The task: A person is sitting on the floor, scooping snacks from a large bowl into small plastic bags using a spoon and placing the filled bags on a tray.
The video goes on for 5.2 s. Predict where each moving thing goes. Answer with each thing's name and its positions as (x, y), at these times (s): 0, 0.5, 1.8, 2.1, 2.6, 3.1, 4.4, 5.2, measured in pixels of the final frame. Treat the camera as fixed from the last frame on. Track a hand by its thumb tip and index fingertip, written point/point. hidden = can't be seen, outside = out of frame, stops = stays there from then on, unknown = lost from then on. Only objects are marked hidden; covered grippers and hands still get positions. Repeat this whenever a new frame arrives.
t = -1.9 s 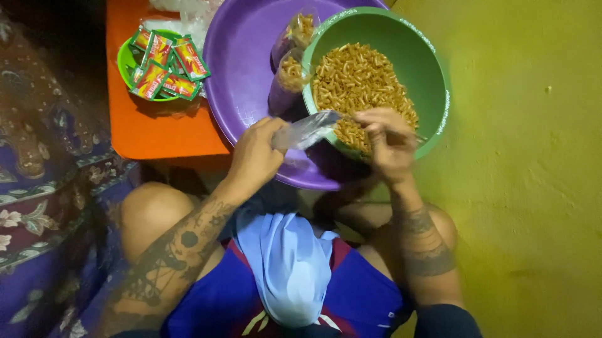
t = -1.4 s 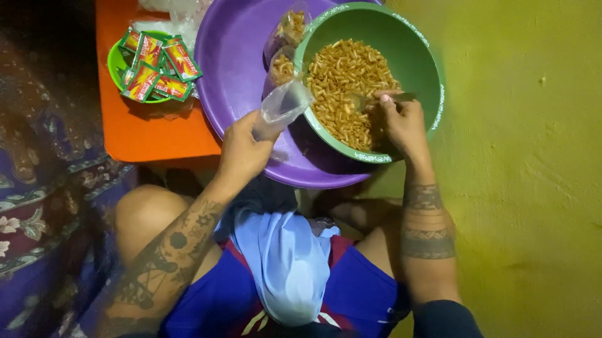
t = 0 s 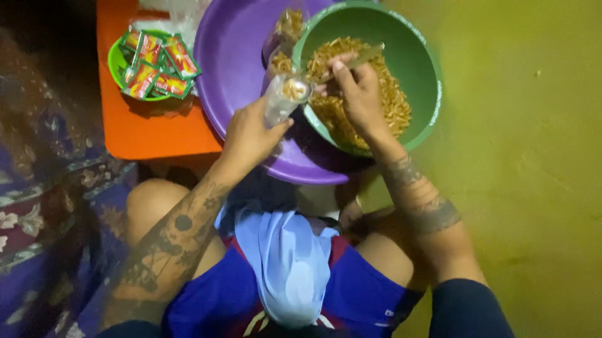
small clear plastic bag: (284, 100) (290, 85) (280, 115) (289, 125) (298, 122) (288, 114) (304, 108) (313, 125)
metal spoon: (334, 69) (370, 71) (342, 93) (332, 105) (319, 119) (323, 116) (351, 103) (354, 107)
left hand: (284, 123)/(277, 106) (285, 105)/(287, 86) (292, 132)/(276, 108) (298, 141)/(284, 118) (299, 126)/(297, 122) (292, 92)/(292, 91) (296, 142)/(297, 113) (290, 148)/(304, 123)
right hand: (336, 63)/(329, 63) (374, 64)/(366, 63) (350, 82)/(343, 81) (330, 99)/(324, 95) (303, 122)/(300, 119) (309, 119)/(307, 115) (352, 97)/(340, 94) (336, 108)/(340, 99)

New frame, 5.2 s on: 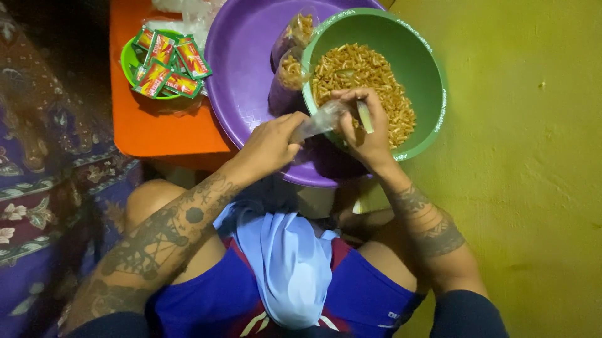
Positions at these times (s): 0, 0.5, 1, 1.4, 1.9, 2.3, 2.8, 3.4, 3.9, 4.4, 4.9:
small clear plastic bag: (317, 123) (307, 117) (294, 83) (251, 72) (286, 93) (300, 112) (292, 118) (304, 123) (298, 126) stops
metal spoon: (359, 106) (335, 103) (389, 72) (391, 84) (401, 81) (355, 92) (342, 104) (346, 113) (338, 129) (345, 130) (351, 127)
left hand: (293, 146)/(308, 121) (291, 143)/(296, 124) (279, 118)/(282, 97) (267, 101)/(262, 97) (277, 121)/(271, 115) (291, 138)/(287, 125) (297, 138)/(288, 124) (303, 138)/(302, 116) (299, 142)/(301, 124) (306, 143)/(300, 132) (283, 139)/(289, 130)
right hand: (341, 107)/(345, 98) (316, 128)/(322, 115) (401, 75)/(390, 62) (402, 77)/(393, 84) (413, 70)/(401, 76) (361, 84)/(347, 93) (343, 102)/(333, 100) (331, 114)/(324, 115) (315, 126)/(310, 126) (322, 124)/(318, 121) (325, 121)/(321, 118)

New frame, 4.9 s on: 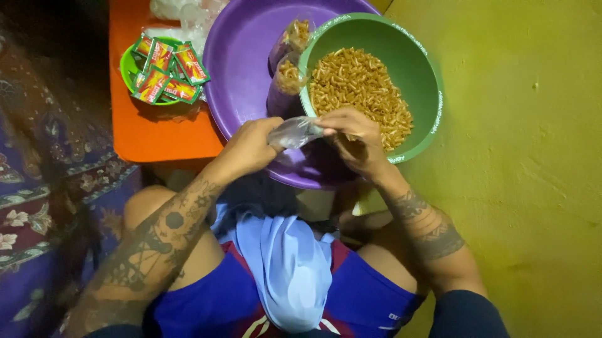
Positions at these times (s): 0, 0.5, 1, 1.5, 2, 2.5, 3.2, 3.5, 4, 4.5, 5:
small clear plastic bag: (294, 133) (292, 132) (290, 137) (298, 139) (294, 137) (297, 142) (298, 138) (294, 138) (292, 139) (302, 142) (298, 118)
metal spoon: (346, 135) (332, 143) (330, 145) (339, 131) (328, 129) (326, 129) (322, 131) (323, 133) (320, 132) (339, 131) (375, 90)
left hand: (280, 148)/(285, 139) (287, 150)/(288, 142) (288, 153)/(290, 141) (296, 152)/(294, 129) (305, 144)/(304, 113) (305, 151)/(300, 139) (298, 144)/(289, 139) (297, 150)/(296, 136) (294, 146)/(291, 140) (303, 172)/(306, 144) (293, 143)/(289, 134)
right hand: (321, 130)/(316, 127) (307, 141)/(302, 136) (303, 144)/(296, 140) (319, 130)/(316, 131) (313, 132)/(308, 130) (312, 132)/(305, 130) (310, 135)/(305, 130) (309, 135)/(304, 131) (307, 135)/(302, 132) (320, 133)/(314, 129) (374, 85)/(367, 80)

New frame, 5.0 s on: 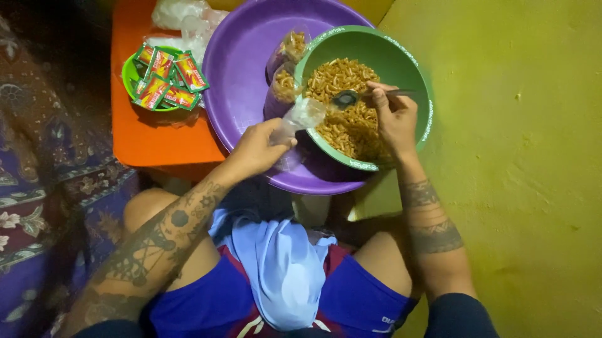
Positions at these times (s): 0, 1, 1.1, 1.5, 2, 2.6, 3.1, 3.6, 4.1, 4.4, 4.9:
small clear plastic bag: (297, 122) (290, 121) (290, 123) (297, 136) (298, 133) (300, 140) (298, 138) (298, 137) (304, 137) (298, 139) (296, 138)
metal spoon: (373, 95) (384, 94) (383, 95) (333, 124) (334, 127) (335, 138) (332, 143) (334, 142) (344, 134) (332, 145) (332, 146)
left hand: (293, 146)/(288, 137) (284, 149)/(281, 140) (285, 152)/(282, 143) (297, 161)/(292, 145) (297, 154)/(292, 145) (294, 158)/(293, 142) (291, 154)/(292, 143) (290, 156)/(291, 143) (290, 156)/(291, 144) (291, 153)/(293, 138) (284, 151)/(288, 144)
right hand: (372, 90)/(365, 85) (385, 89)/(379, 84) (382, 91)/(375, 86) (326, 122)/(321, 119) (320, 129)/(312, 127) (313, 140)/(309, 137) (311, 141)/(306, 137) (314, 138)/(309, 135) (322, 131)/(317, 128) (310, 141)/(305, 140) (310, 139)/(304, 136)

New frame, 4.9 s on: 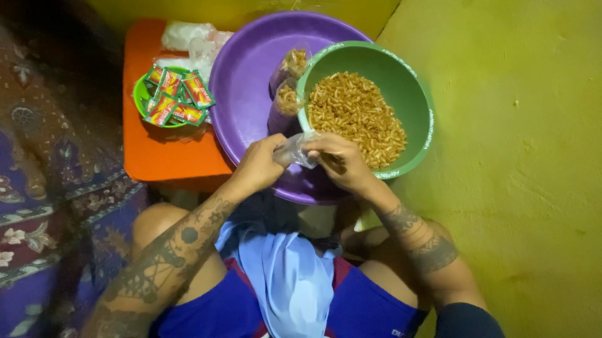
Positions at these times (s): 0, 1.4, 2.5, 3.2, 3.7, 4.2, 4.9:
small clear plastic bag: (295, 150) (294, 137) (297, 146) (297, 145) (300, 142) stops
metal spoon: (330, 158) (380, 110) (374, 109) (329, 144) (336, 144) (342, 140) (341, 143)
left hand: (284, 162)/(289, 156) (284, 155)/(284, 147) (288, 166)/(284, 159) (293, 168)/(289, 155) (291, 162)/(286, 154) (295, 169)/(289, 156) (291, 173)/(288, 157)
right hand: (309, 151)/(303, 148) (381, 108)/(375, 108) (381, 103)/(368, 107) (311, 147)/(307, 143) (316, 142)/(309, 140) (321, 139)/(315, 136) (317, 143)/(312, 140)

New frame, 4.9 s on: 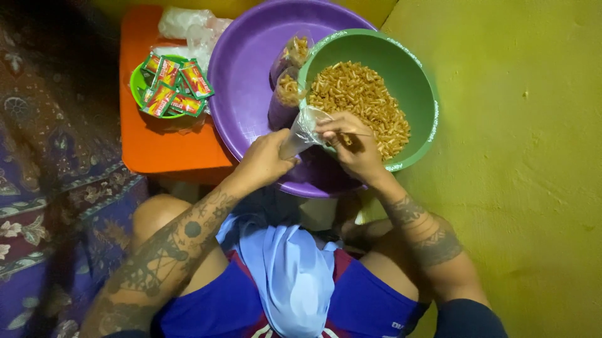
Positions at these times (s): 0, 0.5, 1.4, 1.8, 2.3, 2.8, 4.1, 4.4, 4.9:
small clear plastic bag: (304, 132) (302, 132) (300, 131) (299, 128) (299, 131) (224, 77) (287, 134) (301, 139) (304, 139)
metal spoon: (344, 133) (336, 136) (334, 139) (340, 131) (337, 144) (414, 97) (367, 106) (334, 127) (343, 128)
left hand: (293, 165)/(290, 148) (291, 163)/(290, 145) (291, 160)/(290, 145) (290, 159)/(289, 146) (291, 158)/(293, 142) (245, 115)/(241, 101) (272, 158)/(268, 144) (297, 166)/(290, 154) (304, 162)/(292, 154)
right hand: (320, 133)/(315, 131) (313, 138)/(307, 134) (313, 137)/(308, 135) (319, 129)/(314, 125) (312, 142)/(306, 136) (417, 93)/(408, 92) (367, 102)/(360, 98) (329, 128)/(329, 132) (327, 132)/(322, 131)

